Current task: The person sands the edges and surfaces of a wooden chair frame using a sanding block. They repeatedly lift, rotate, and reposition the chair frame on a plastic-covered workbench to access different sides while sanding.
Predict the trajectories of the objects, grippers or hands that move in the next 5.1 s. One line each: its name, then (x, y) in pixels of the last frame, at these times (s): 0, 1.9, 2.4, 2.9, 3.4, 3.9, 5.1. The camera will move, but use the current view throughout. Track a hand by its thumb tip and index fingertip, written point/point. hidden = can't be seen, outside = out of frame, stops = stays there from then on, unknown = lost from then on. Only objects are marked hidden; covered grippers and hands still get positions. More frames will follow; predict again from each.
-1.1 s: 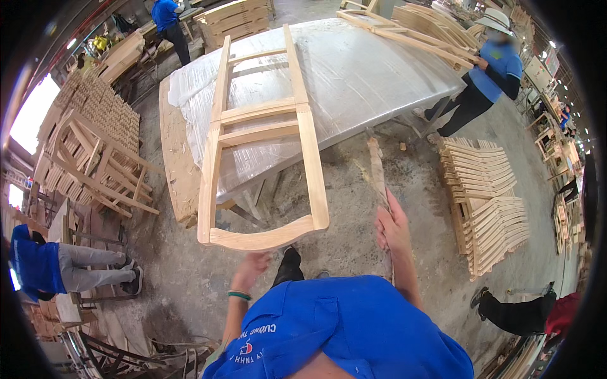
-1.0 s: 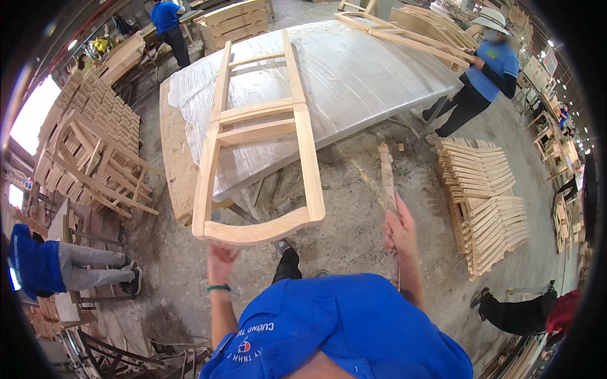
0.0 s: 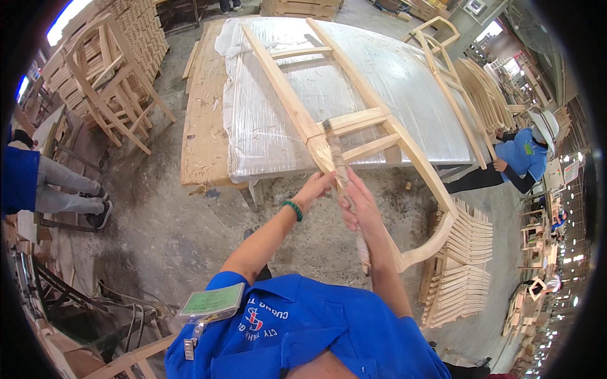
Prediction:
long cloth-wrapped scraping tool: (346, 194) (318, 173) (301, 162) (308, 150) (311, 157) (307, 159) (349, 165)
left hand: (335, 172)/(334, 175) (320, 173)/(323, 169) (312, 168)/(312, 160) (319, 163)/(316, 155) (317, 173)/(314, 163) (320, 179)/(318, 173) (305, 127)/(287, 109)
right hand: (350, 186)/(347, 170) (311, 156)/(309, 145) (298, 139)/(300, 134) (305, 135)/(304, 129) (307, 138)/(306, 134) (307, 144)/(306, 137) (349, 163)/(349, 156)

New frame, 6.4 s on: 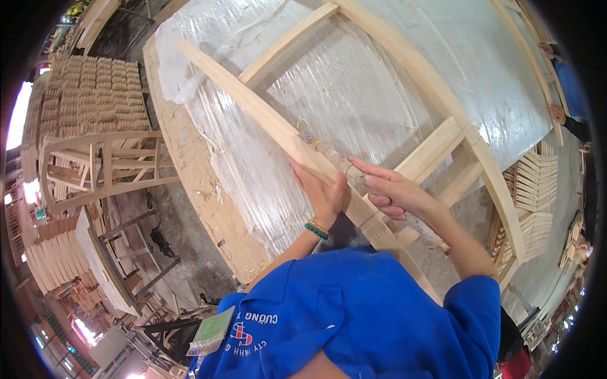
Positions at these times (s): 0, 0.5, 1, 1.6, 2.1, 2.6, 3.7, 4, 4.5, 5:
wooden chair back frame: (427, 156) (426, 155) (425, 155) (427, 152) (425, 154) (426, 156) (415, 161) (418, 160) (417, 154) (415, 165)
long cloth-wrapped scraping tool: (375, 189) (370, 179) (340, 168) (366, 180) (351, 158) (359, 181) (256, 133) (257, 128) (254, 118) (394, 153)
left hand: (343, 171)/(292, 153) (342, 179)/(294, 164) (344, 176)/(292, 161) (346, 178)/(294, 161) (344, 175)/(292, 158) (345, 177)/(294, 160) (291, 121)/(276, 107) (291, 121)/(278, 108) (280, 114)/(261, 103) (258, 92)/(227, 79)
right hand: (369, 180)/(355, 162) (366, 175)/(352, 162) (336, 158)/(325, 142) (358, 172)/(347, 160) (342, 152)/(332, 135) (354, 175)/(343, 157) (230, 113)/(240, 97) (230, 108)/(239, 93) (233, 108)/(234, 92) (387, 147)/(385, 139)

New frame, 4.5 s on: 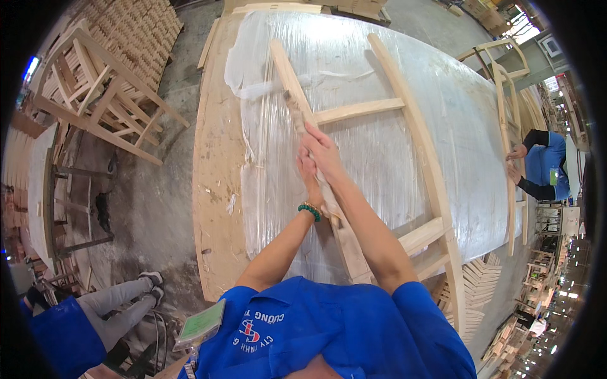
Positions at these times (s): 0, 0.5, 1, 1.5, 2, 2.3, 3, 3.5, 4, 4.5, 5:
wooden chair back frame: (415, 239) (411, 246) (401, 250) (400, 211) (374, 148) (369, 166) (377, 204) (381, 211) (388, 215) (391, 218) (387, 208)
long cloth-wrapped scraping tool: (311, 156) (400, 233) (414, 264) (410, 216) (373, 245) (358, 324) (319, 371) (315, 362) (314, 367) (320, 362) (316, 354)
left hand: (326, 164)/(311, 145) (318, 135)/(305, 109) (276, 90)/(293, 72) (195, 207)/(185, 187) (270, 314)/(259, 303) (293, 305)/(286, 301) (315, 316)/(318, 317) (314, 317)/(315, 315) (311, 315)/(310, 315) (315, 319)/(314, 318) (312, 316)/(310, 313)
right hand: (304, 138)/(304, 124) (399, 227)/(396, 221) (416, 257)/(414, 257) (408, 207)/(407, 201) (378, 241)/(373, 218) (362, 323)/(360, 305) (319, 369)/(326, 353) (316, 361)/(321, 346) (314, 366)/(321, 352) (318, 366)/(322, 350) (315, 356)/(324, 343)

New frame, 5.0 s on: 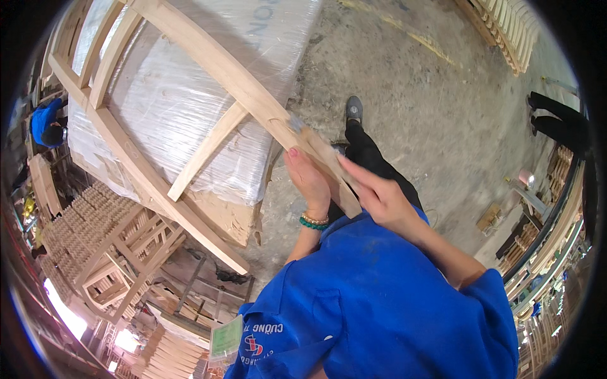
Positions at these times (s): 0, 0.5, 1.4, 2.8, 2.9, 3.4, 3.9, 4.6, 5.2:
wooden chair back frame: (114, 59) (119, 56) (110, 55) (106, 46) (104, 48) (105, 49) (104, 53) (104, 39) (104, 69)
long cloth-wrapped scraping tool: (356, 182) (378, 195) (402, 146) (258, 43) (255, 40) (255, 24) (249, 20) (217, 10) (367, 147)
left hand: (291, 150)/(303, 147) (289, 151)/(298, 140) (297, 123)/(276, 128) (245, 68)/(199, 71) (245, 68)/(199, 71) (247, 69)/(201, 71) (245, 68)/(197, 70) (247, 55)/(202, 55) (213, 262)/(209, 252)
right hand: (359, 185)/(345, 157) (379, 202)/(361, 177) (391, 122)/(373, 99) (225, 21)/(219, 16) (217, 19)/(211, 14) (204, 8)/(202, 6) (199, 6)/(197, 3) outside (333, 145)/(322, 118)

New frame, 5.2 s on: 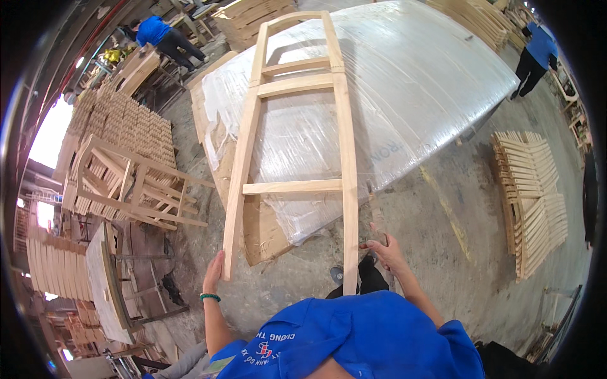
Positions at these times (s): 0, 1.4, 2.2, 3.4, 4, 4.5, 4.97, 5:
wooden chair back frame: (296, 86) (383, 30) hidden hidden hidden hidden hidden hidden
long cloth-wrapped scraping tool: (385, 256) (496, 197) (366, 161) hidden hidden hidden hidden hidden
left hand: (226, 249)/(224, 244) (437, 93)/(426, 92) (387, 377)/(389, 377) outside/(412, 376) outside outside/(409, 378) stops
right hand: (371, 241)/(372, 227) (491, 208)/(487, 208) (355, 176)/(346, 168) outside outside stops

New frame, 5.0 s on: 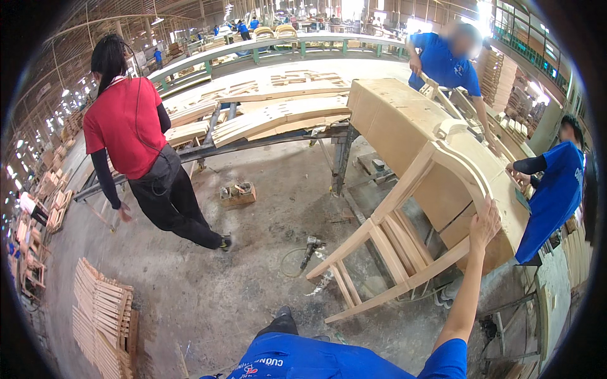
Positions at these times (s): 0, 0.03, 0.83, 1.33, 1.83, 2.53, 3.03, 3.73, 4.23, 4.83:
wooden chair back frame: (389, 252) (389, 252) (393, 255) (400, 270) (369, 297) (325, 368) outside hidden hidden hidden
left hand: (249, 332)/(239, 331) (249, 333)/(239, 331) (249, 336)/(236, 329) (236, 316)/(236, 300) (350, 235)/(361, 216) (285, 358)/(326, 349) unknown
right hand: (482, 214)/(491, 193) (481, 214)/(491, 193) (484, 216)/(491, 197) (462, 229)/(475, 208) (433, 330)/(463, 323) (338, 365)/(349, 340) outside unknown

